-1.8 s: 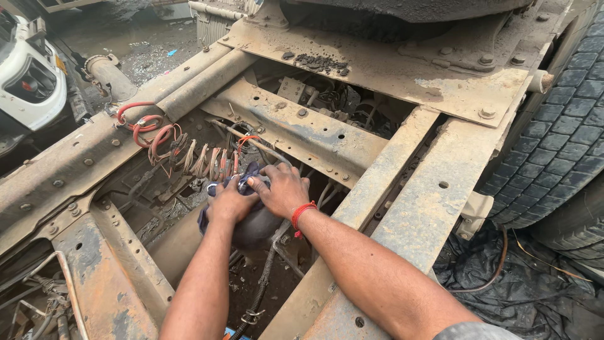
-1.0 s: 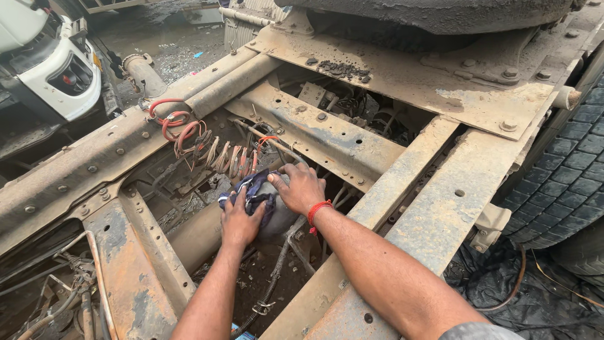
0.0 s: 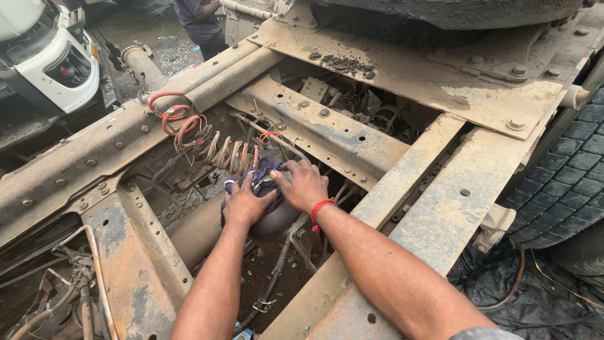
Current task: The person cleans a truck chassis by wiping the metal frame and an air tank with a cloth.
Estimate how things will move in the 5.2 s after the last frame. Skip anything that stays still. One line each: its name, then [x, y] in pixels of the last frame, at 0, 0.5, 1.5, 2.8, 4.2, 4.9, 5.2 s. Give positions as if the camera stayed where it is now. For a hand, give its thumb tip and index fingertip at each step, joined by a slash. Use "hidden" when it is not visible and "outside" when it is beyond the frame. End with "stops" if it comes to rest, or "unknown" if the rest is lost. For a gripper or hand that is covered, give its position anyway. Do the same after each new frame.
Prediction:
dark blue cloth with white stripes: [253, 182] [256, 186] [250, 203] [248, 185] [249, 186] [252, 198] [241, 193]
left hand: [277, 195]/[250, 174] [304, 205]/[300, 179] [291, 228]/[283, 196] [297, 199]/[290, 174] [275, 176]/[258, 168] [279, 209]/[247, 186] [284, 201]/[259, 179]

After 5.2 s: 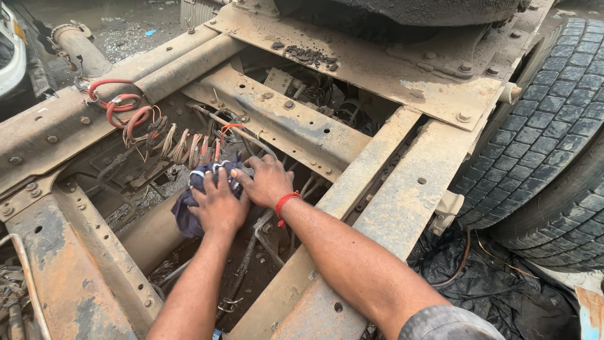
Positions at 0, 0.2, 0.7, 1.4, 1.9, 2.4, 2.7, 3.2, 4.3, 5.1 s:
dark blue cloth with white stripes: [203, 187] [209, 187] [204, 179] [241, 167] [222, 173] [204, 178] [222, 186] [210, 193] [211, 189] [200, 192]
left hand: [250, 194]/[222, 172] [265, 203]/[253, 175] [252, 171]/[243, 161] [240, 165]/[235, 152] outside [203, 194]/[205, 169] [245, 207]/[236, 177] [253, 216]/[251, 196] [268, 204]/[258, 177] [240, 180]/[214, 170]
right hand: [232, 174]/[246, 166] [233, 174]/[247, 167] [234, 175]/[249, 164] [241, 183]/[249, 154] [227, 182]/[240, 172] [237, 177]/[250, 160] [241, 180]/[252, 165] [234, 178]/[247, 167] [235, 176]/[247, 168] [232, 173]/[246, 165]

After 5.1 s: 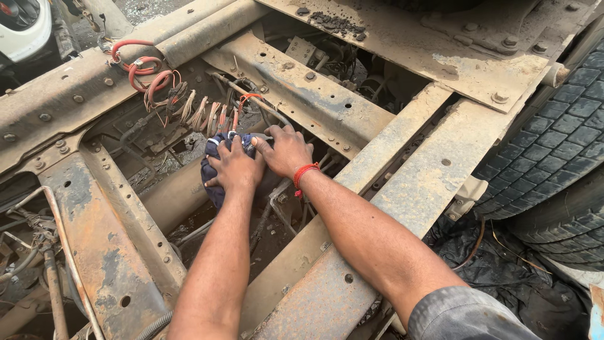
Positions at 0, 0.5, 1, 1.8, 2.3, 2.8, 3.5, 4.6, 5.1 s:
dark blue cloth with white stripes: [222, 159] [223, 150] [230, 146] [227, 152] [230, 152] [230, 148] [227, 151] [230, 155] [229, 161]
left hand: [261, 149]/[236, 138] [256, 142]/[221, 140] [259, 163]/[255, 148] [262, 155]/[230, 137] [259, 154]/[252, 152] [278, 168]/[272, 140] [254, 153]/[225, 141] [266, 179]/[261, 160] [255, 163]/[218, 149]

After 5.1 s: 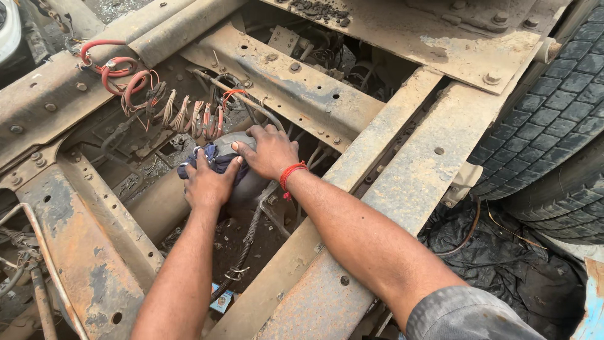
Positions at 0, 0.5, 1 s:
left hand: [240, 163]/[200, 150] [268, 178]/[261, 159] [262, 165]/[255, 141]

